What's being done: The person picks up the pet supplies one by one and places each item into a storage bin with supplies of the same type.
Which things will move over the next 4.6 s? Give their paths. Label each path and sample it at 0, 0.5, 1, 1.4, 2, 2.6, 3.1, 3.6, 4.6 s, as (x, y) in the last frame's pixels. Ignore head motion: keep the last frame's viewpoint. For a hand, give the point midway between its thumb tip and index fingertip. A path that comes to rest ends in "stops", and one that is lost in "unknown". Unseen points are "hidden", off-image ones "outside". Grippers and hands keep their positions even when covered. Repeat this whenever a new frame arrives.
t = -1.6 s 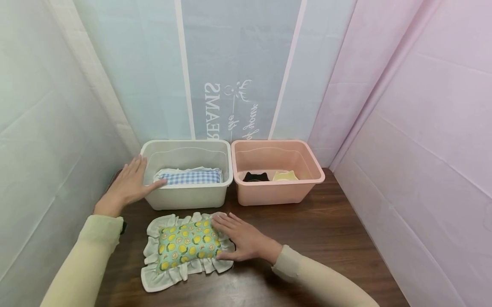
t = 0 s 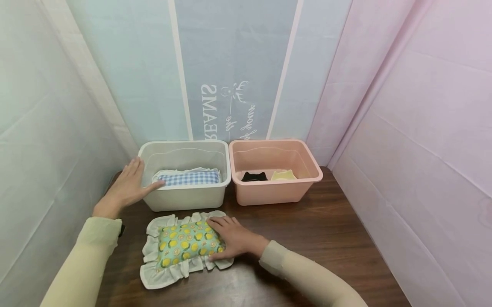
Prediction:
lemon-print pillow with white ruffles: (189, 243) (190, 243) (192, 243) (195, 242) (195, 234) (199, 224) (200, 218) (203, 215) (205, 197)
right hand: (209, 241) (211, 242) (212, 241) (215, 239) (219, 232) (223, 224) (227, 216) (231, 214) (231, 198)

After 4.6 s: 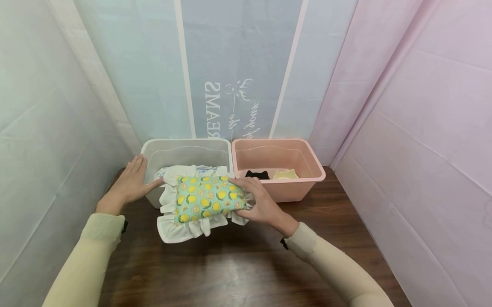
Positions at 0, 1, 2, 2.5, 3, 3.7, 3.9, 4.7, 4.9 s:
lemon-print pillow with white ruffles: (208, 196) (205, 167) (202, 153) (199, 151) (194, 155) (190, 159) (189, 162) (188, 169) (186, 170)
right hand: (233, 197) (229, 169) (222, 152) (216, 151) (211, 153) (205, 157) (202, 159) (198, 165) (197, 168)

